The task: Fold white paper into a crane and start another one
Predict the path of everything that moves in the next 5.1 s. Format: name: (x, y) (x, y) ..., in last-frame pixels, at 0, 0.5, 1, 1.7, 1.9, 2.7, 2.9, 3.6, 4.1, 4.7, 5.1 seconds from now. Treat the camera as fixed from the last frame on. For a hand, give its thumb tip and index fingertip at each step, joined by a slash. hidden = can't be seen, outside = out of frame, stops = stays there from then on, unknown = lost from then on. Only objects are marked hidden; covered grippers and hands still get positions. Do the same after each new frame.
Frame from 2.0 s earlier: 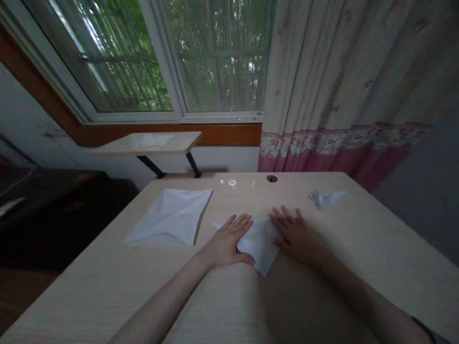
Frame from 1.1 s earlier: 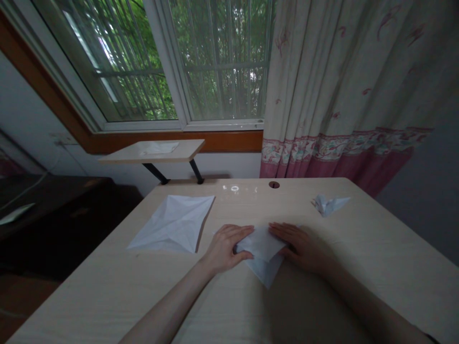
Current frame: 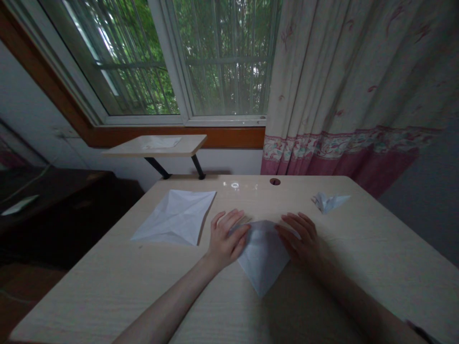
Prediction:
white square sheet of paper: (263, 249) (262, 239) (262, 238) (264, 236) (264, 236) (265, 236) (265, 235) (264, 235) (262, 236) (261, 233) (261, 230)
left hand: (241, 233)/(249, 228) (247, 230)/(251, 215) (252, 237)/(254, 219) (259, 253)/(259, 229) (259, 253)/(259, 229) (260, 253)/(260, 229) (259, 253)/(261, 229) (260, 253)/(260, 229) (263, 259)/(263, 231) (268, 271)/(266, 246) (268, 276)/(271, 245)
right hand: (285, 236)/(274, 229) (279, 233)/(270, 217) (275, 236)/(272, 216) (279, 226)/(287, 210) (282, 223)/(292, 213) (291, 217)/(299, 217) (293, 215)/(298, 204) (299, 226)/(297, 201) (289, 236)/(279, 213) (283, 234)/(275, 219) (281, 237)/(275, 217)

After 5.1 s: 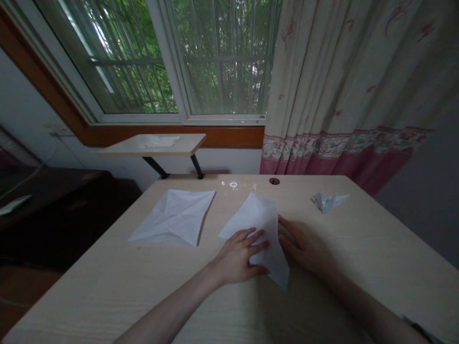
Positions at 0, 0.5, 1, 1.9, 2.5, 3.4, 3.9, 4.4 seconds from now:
white square sheet of paper: (260, 229) (256, 236) (251, 236) (251, 236) (252, 238) (252, 237) (253, 243) (246, 252)
left hand: (268, 276)/(271, 244) (237, 217)/(241, 208) (229, 217)/(237, 206) (237, 226)/(246, 224) (251, 236)/(257, 226) (251, 238)/(256, 223) (247, 241)/(258, 227) (258, 251)/(260, 241)
right hand: (280, 237)/(274, 217) (273, 242)/(266, 219) (267, 254)/(259, 229) (269, 245)/(259, 230) (267, 247)/(259, 231) (272, 290)/(260, 233) (269, 256)/(259, 241) (273, 241)/(261, 234)

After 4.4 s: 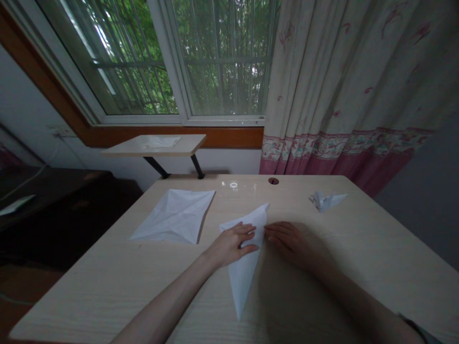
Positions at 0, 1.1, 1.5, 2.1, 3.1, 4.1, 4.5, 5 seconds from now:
white square sheet of paper: (245, 250) (244, 253) (243, 250) (249, 234) (248, 223) (247, 224) (247, 224) (249, 219)
left hand: (257, 250)/(260, 240) (258, 251)/(261, 238) (256, 254)/(264, 244) (243, 237)/(257, 234) (249, 235)/(254, 223) (247, 232)/(242, 214) (247, 231)/(237, 212) (243, 227)/(241, 208)
right hand: (272, 239)/(261, 233) (271, 239)/(261, 232) (282, 224)/(274, 217) (286, 217)/(285, 222) (276, 234)/(264, 227) (267, 248)/(258, 230) (266, 247)/(258, 230) (268, 243)/(260, 228)

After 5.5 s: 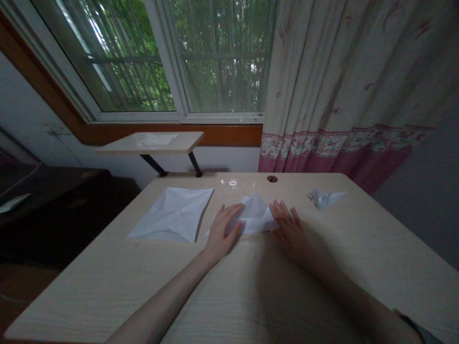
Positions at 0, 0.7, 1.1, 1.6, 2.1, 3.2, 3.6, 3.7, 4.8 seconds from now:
white square sheet of paper: (253, 218) (254, 218) (258, 228) (258, 240) (259, 240) (255, 229) (251, 222) (252, 222) (255, 213)
left hand: (240, 222)/(243, 207) (230, 224)/(236, 208) (232, 221)/(241, 211) (248, 230)/(253, 229) (251, 242)/(259, 234) (246, 232)/(248, 219) (242, 223)/(245, 218) (245, 226)/(249, 224) (255, 244)/(252, 248)
right hand: (275, 227)/(270, 207) (289, 224)/(278, 208) (294, 219)/(280, 205) (288, 218)/(275, 214) unknown

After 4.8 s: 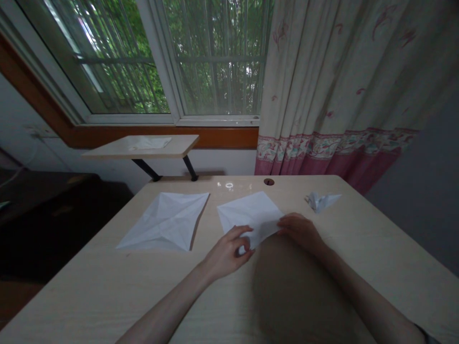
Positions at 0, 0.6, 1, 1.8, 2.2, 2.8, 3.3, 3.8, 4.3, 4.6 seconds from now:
white square sheet of paper: (252, 218) (254, 217) (256, 220) (253, 224) (253, 230) (253, 230) (252, 230) (251, 227) stops
left hand: (253, 250)/(249, 255) (247, 252)/(249, 258) (249, 253)/(253, 251) (253, 257)/(256, 245) (252, 253)/(255, 250) (253, 256)/(254, 242) (258, 261)/(264, 243) (259, 261)/(262, 241) (256, 257)/(259, 239) (254, 252)/(259, 237)
right hand: (280, 227)/(277, 226) (284, 217)/(287, 220) (279, 220)/(283, 206) (274, 226)/(271, 214) (272, 229)/(269, 215) (271, 232)/(267, 215) (271, 230)/(269, 214) (271, 228)/(269, 214) (270, 230)/(276, 235) (271, 229)/(275, 233)

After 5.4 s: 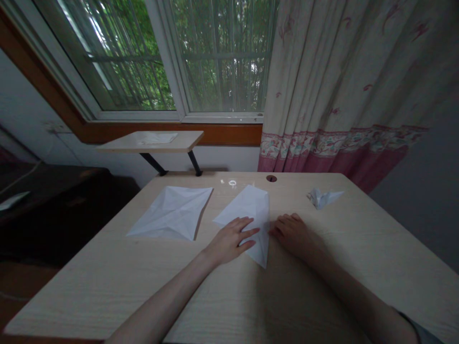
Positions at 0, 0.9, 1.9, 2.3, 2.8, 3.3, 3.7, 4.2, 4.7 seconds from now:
left hand: (254, 244)/(261, 231) (254, 244)/(260, 231) (254, 244)/(261, 231) (254, 244)/(261, 232) (255, 243)/(261, 232) (243, 236)/(260, 231) (241, 236)/(259, 235) (257, 251)/(257, 235) (256, 255)/(254, 241)
right hand: (273, 228)/(275, 232) (272, 239)/(272, 244) (270, 256)/(278, 261) (271, 263)/(278, 267) (271, 267)/(278, 272) unknown

